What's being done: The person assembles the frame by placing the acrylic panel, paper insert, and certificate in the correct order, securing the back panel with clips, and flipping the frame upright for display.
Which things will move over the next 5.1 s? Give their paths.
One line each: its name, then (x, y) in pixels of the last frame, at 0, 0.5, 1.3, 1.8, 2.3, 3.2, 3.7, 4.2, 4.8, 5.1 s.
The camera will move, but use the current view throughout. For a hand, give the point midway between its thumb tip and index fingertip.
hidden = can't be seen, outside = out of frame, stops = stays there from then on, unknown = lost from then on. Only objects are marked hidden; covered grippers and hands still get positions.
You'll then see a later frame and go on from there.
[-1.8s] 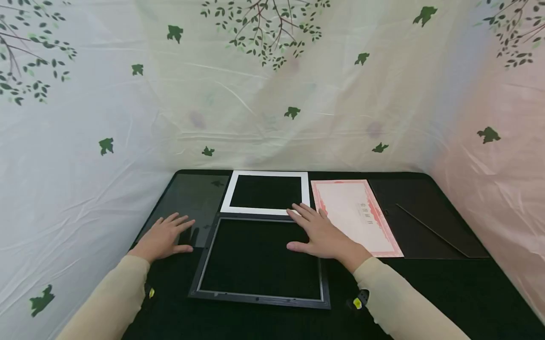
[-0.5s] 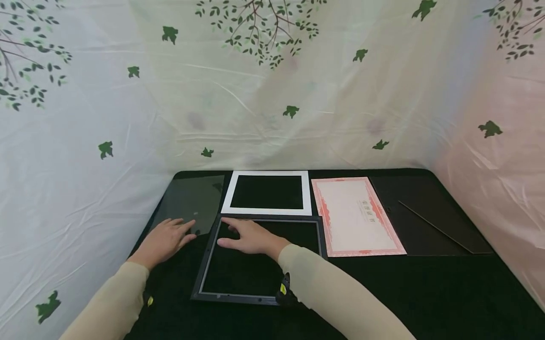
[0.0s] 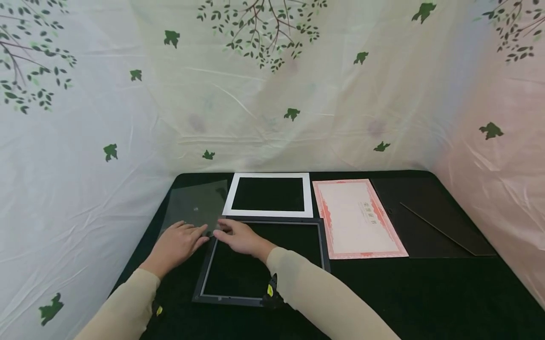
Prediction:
clear acrylic panel: (193, 212) (197, 210) (240, 217) (269, 217) (279, 219) (278, 205) (282, 210) (273, 216) (266, 246) (265, 255)
left hand: (208, 233) (212, 234) (215, 220) (218, 203) (235, 205) (233, 200) (240, 207) (232, 211) (226, 234) (223, 242)
right hand: (217, 226) (224, 224) (289, 208) (328, 192) (341, 190) (333, 188) (326, 196) (317, 203) (304, 223) (306, 230)

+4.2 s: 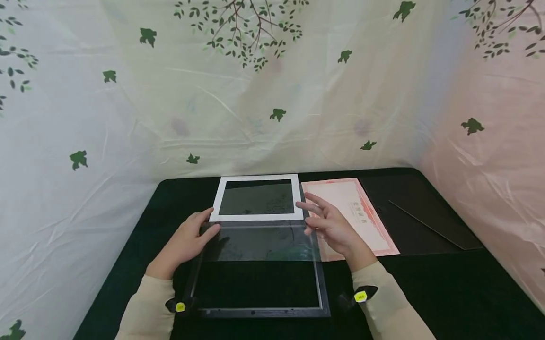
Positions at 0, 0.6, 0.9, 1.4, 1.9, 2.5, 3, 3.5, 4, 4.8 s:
clear acrylic panel: (261, 220) (256, 251) (254, 260) stops
left hand: (217, 216) (213, 241) (209, 250) (211, 255) unknown
right hand: (306, 204) (293, 225) (296, 233) (296, 237) (297, 239) (294, 242) (300, 248) (301, 257) (303, 256) (303, 250)

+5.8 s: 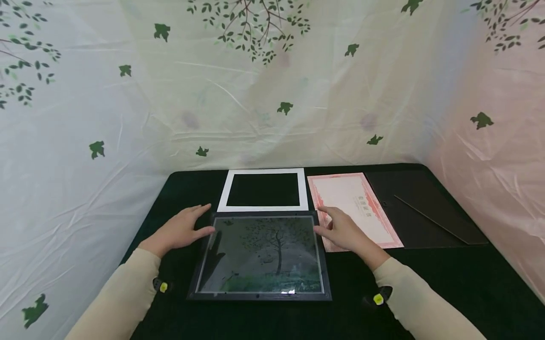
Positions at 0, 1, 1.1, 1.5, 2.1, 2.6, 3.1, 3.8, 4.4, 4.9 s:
white paper mat border: (265, 189) (265, 189) (265, 189) (264, 190) (264, 188) (262, 185) (263, 180) (272, 173) (272, 180) (270, 188)
left hand: (213, 217) (229, 195) (231, 195) (234, 199) (232, 199) (230, 196) (228, 196) (231, 194) (232, 197) (225, 194)
right hand: (317, 218) (301, 197) (300, 197) (300, 198) (301, 197) (301, 194) (304, 193) (318, 194) (318, 200) (317, 204)

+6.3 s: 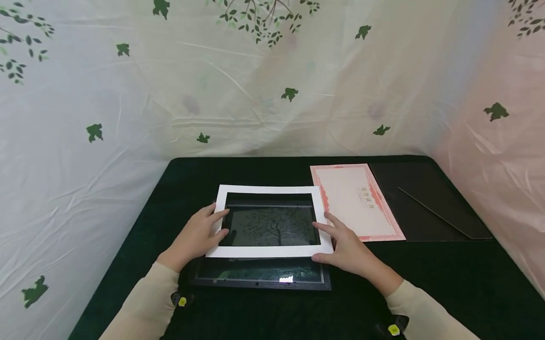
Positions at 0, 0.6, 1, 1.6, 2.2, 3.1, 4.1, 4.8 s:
clear acrylic panel: (263, 242) (263, 242) (263, 242) (263, 242) (263, 242) (263, 242) (258, 215) (258, 214)
white paper mat border: (269, 220) (267, 231) (267, 236) (263, 240) (261, 240) (261, 241) (258, 215) (258, 214)
dark picture frame: (263, 242) (263, 242) (263, 242) (263, 242) (263, 242) (262, 242) (258, 216) (258, 215)
left hand: (228, 221) (227, 232) (225, 238) (221, 241) (221, 240) (219, 240) (222, 216) (229, 215)
right hand: (313, 240) (311, 250) (313, 248) (310, 253) (306, 252) (309, 257) (301, 224) (318, 224)

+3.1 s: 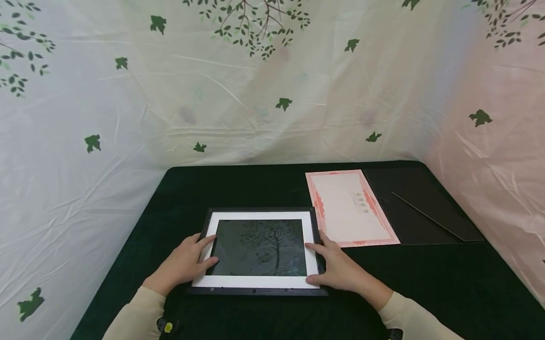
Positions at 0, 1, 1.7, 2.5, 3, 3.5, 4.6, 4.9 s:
clear acrylic panel: (259, 247) (253, 221) stops
white paper mat border: (258, 247) (253, 221) stops
dark picture frame: (259, 248) (255, 223) stops
left hand: (216, 248) (218, 224) (225, 222) (325, 237) (333, 244) (331, 245) (333, 244) (339, 236)
right hand: (305, 262) (297, 230) (314, 229) (356, 234) (356, 234) unknown

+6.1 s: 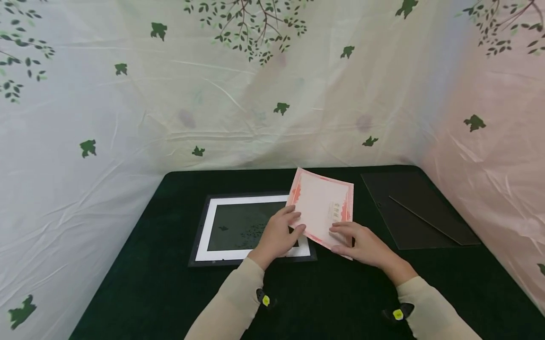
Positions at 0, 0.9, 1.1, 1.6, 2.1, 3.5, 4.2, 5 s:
pink-bordered certificate: (319, 208) (310, 204) (307, 198) (304, 183) (293, 179) (287, 207) (299, 189) (313, 206)
left hand: (304, 219) (281, 205) (279, 200) (264, 190) (250, 187) (238, 181) (228, 178) (263, 215)
right hand: (331, 239) (302, 216) (305, 212) (320, 199) (338, 186) (340, 192) (352, 187) (354, 194)

